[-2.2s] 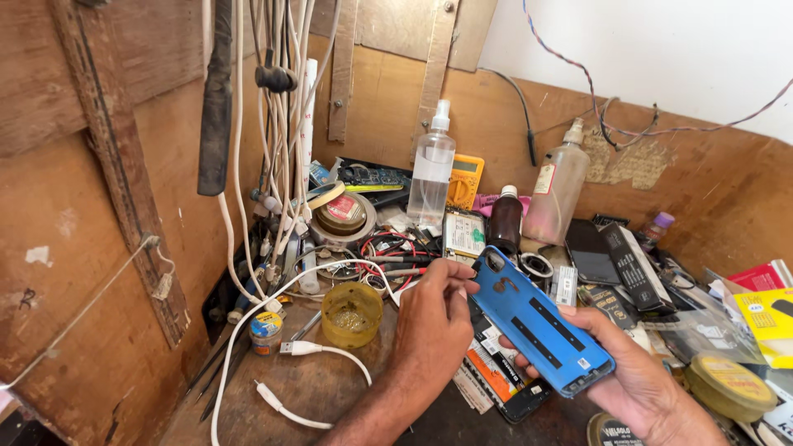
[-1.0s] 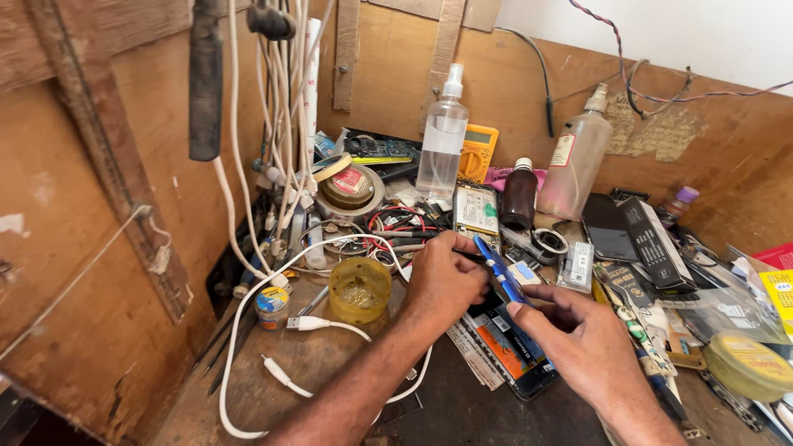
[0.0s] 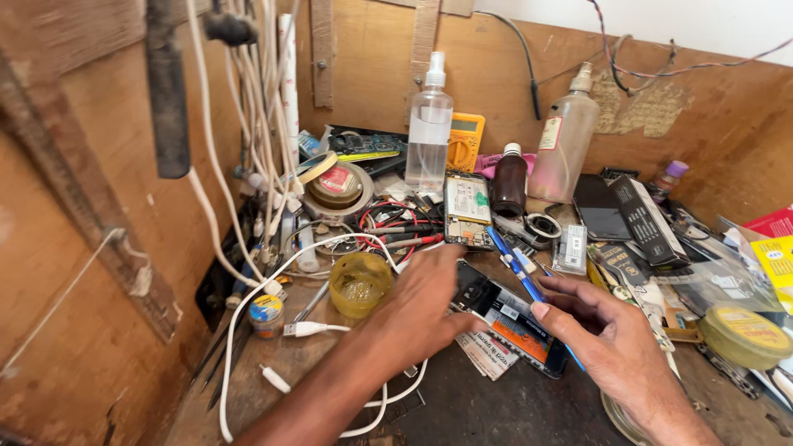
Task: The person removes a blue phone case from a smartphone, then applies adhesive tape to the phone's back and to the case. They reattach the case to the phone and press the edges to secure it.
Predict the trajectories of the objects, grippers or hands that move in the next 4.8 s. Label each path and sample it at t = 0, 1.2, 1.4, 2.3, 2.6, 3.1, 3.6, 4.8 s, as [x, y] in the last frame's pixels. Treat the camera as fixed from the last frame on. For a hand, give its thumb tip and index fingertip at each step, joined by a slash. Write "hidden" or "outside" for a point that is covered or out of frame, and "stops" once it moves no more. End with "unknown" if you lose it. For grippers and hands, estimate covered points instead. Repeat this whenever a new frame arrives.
blue phone case: [529, 287] [543, 293] [556, 304] stops
smartphone with exposed back and orange battery label: [509, 320] [500, 316] [491, 310] stops
left hand: [485, 325]/[461, 252] [491, 350]/[468, 300] [487, 348]/[465, 306] [486, 341]/[469, 305] [486, 341]/[470, 305] [486, 350]/[470, 303] [484, 336]/[472, 285] [263, 289]/[285, 244]
right hand: [541, 312]/[542, 285] [536, 308]/[561, 269] [501, 306]/[497, 272] [495, 300]/[485, 266] [492, 301]/[480, 273] [536, 280]/[536, 255] [492, 295]/[487, 274] [459, 285]/[460, 271]

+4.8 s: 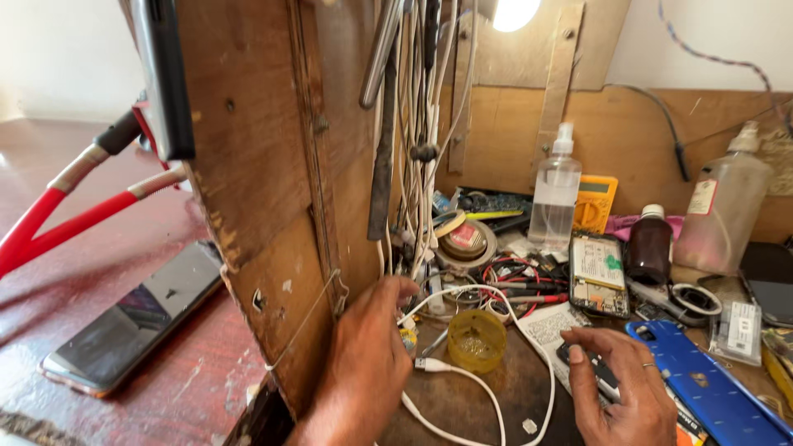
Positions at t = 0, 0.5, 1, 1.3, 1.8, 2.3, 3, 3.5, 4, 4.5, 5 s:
small white tape roll: hidden hidden hidden hidden hidden [583, 324] [524, 388] [480, 435] [477, 411] [614, 361] [673, 410]
small white SIM card: [529, 426] [529, 426] [529, 426] [529, 426] [529, 426] [529, 426] [529, 426] outside [550, 418] stops
left hand: [389, 323]/[410, 288] [387, 323]/[421, 282] [517, 320]/[515, 308] [516, 321]/[516, 304] [518, 304]/[512, 288] [604, 330]/[595, 306] [545, 374]/[525, 404] outside/[472, 439] [507, 440]/[475, 410] [625, 366]/[635, 341] [665, 432]/[686, 389]
right hand: [576, 351]/[577, 337] [606, 354]/[613, 344] [653, 369]/[666, 355] [657, 365]/[669, 352] [650, 364]/[664, 351] [628, 374]/[635, 367] outside/[562, 443] outside/[528, 438] outside [625, 415]/[634, 402] [709, 418]/[702, 399]

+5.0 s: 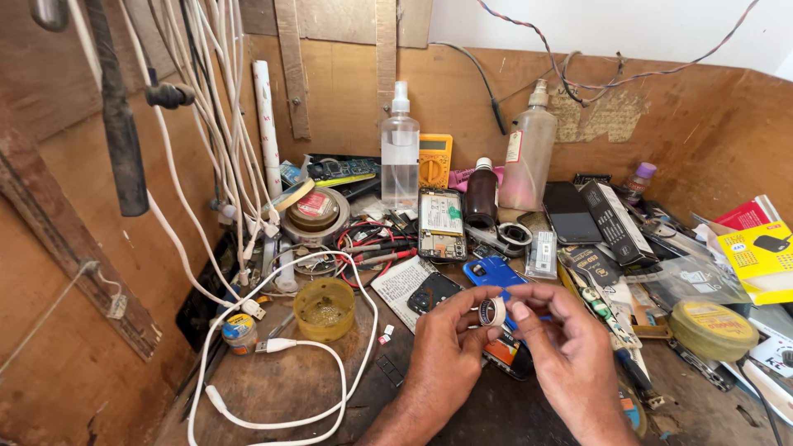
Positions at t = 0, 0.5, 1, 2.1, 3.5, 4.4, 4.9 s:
small white tape roll: [492, 311] [499, 321] [489, 322] [490, 327] hidden hidden [533, 312]
small piece of adhesive tape: hidden hidden [504, 322] hidden [537, 311] [508, 297] [496, 297]
left hand: [487, 331]/[499, 291] [496, 340]/[490, 305] [499, 336]/[492, 337] [493, 350]/[483, 353] [530, 313]/[500, 287] [500, 300]/[473, 268] [492, 297]/[462, 271]
right hand: [516, 310]/[511, 297] [513, 314]/[511, 318] [516, 315]/[516, 319] [515, 334]/[520, 329] [604, 303]/[545, 311] [537, 335]/[521, 297] [514, 342]/[509, 298]

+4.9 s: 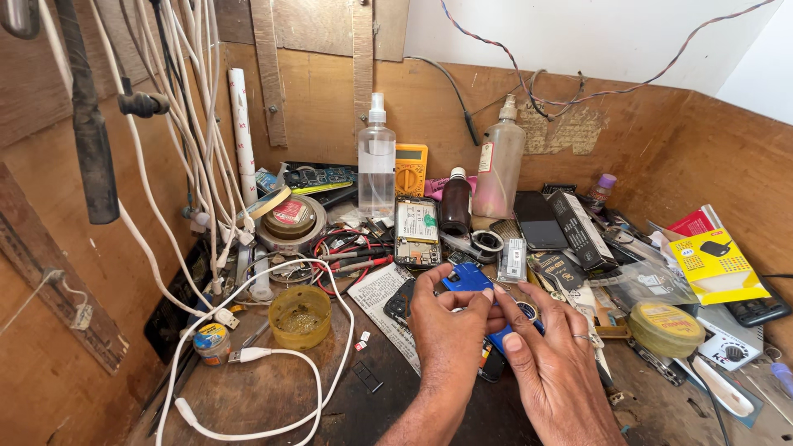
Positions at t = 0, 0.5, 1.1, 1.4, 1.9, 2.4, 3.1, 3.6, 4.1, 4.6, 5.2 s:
small piece of adhesive tape: [489, 291] [495, 302] [502, 324] [497, 329] [488, 337] [485, 313] [422, 304] [419, 306] [412, 301] [398, 295] [395, 296]
left hand: [486, 291]/[454, 267] [486, 300]/[456, 278] [481, 316]/[486, 318] [474, 312]/[483, 322] [472, 326]/[478, 332] [420, 287]/[419, 282] [349, 343]/[373, 324] [360, 348]/[376, 325] [371, 348]/[382, 321] [368, 349]/[379, 321] [367, 352]/[376, 325]
right hand: [509, 335]/[501, 292] [535, 313]/[537, 292] [512, 333]/[516, 314] [508, 335]/[510, 320] [496, 339]/[500, 325] [493, 318]/[500, 312] [428, 305]/[437, 309] [421, 307]/[433, 312] [420, 302]/[426, 309] [404, 296]/[413, 302] [401, 295]/[413, 302]

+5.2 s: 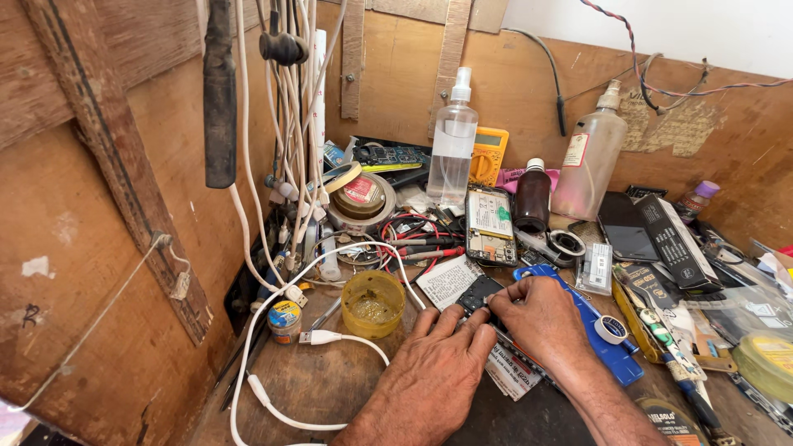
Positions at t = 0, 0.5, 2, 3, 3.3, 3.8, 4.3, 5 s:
small piece of adhesive tape: [486, 301] hidden hidden [502, 304] stops
left hand: [468, 368]/[478, 337] [467, 345]/[476, 330] [473, 340]/[488, 319] [483, 336]/[496, 311] [483, 336]/[509, 301] [497, 335]/[515, 307] [495, 335]/[515, 314] [476, 347]/[515, 315]
right hand: [494, 301]/[504, 310] [495, 303]/[505, 311] [527, 342]/[518, 309] [544, 344]/[534, 317] [539, 348]/[527, 316] [546, 350]/[538, 323] [556, 356]/[545, 327] [559, 355]/[549, 330]

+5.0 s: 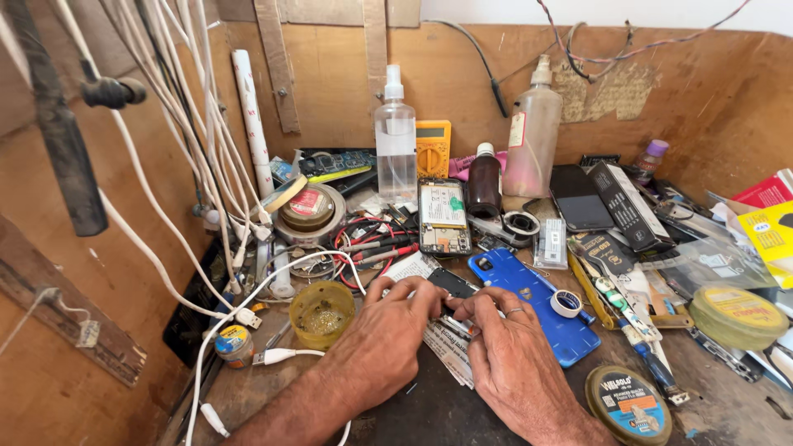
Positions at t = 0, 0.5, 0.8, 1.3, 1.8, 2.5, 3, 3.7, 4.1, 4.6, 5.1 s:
blue phone case: [537, 306] [537, 306] [537, 306] [537, 306] [537, 306] [537, 306] [537, 306] [537, 306] [519, 310] [530, 303] [503, 287]
small white tape roll: [566, 302] [566, 302] [566, 302] [566, 302] [566, 302] [566, 302] [566, 302] [555, 307] [552, 310] [585, 296] hidden
left hand: [400, 341]/[434, 304] [413, 328]/[427, 302] [398, 335]/[431, 298] [393, 342]/[428, 308] [387, 351]/[426, 317] [397, 336]/[432, 292] [411, 324]/[437, 289] [435, 295]/[435, 264] [463, 271]/[456, 269] [473, 249]/[470, 249] [445, 233]/[444, 237]
right hand: [482, 336]/[470, 313] [482, 331]/[473, 297] [487, 330]/[476, 301] [486, 330]/[475, 302] [487, 328]/[477, 302] [480, 329]/[472, 301] [484, 329]/[474, 304] [534, 311]/[554, 281] [535, 320]/[542, 292] [576, 303]/[587, 284] [523, 302]/[523, 278]

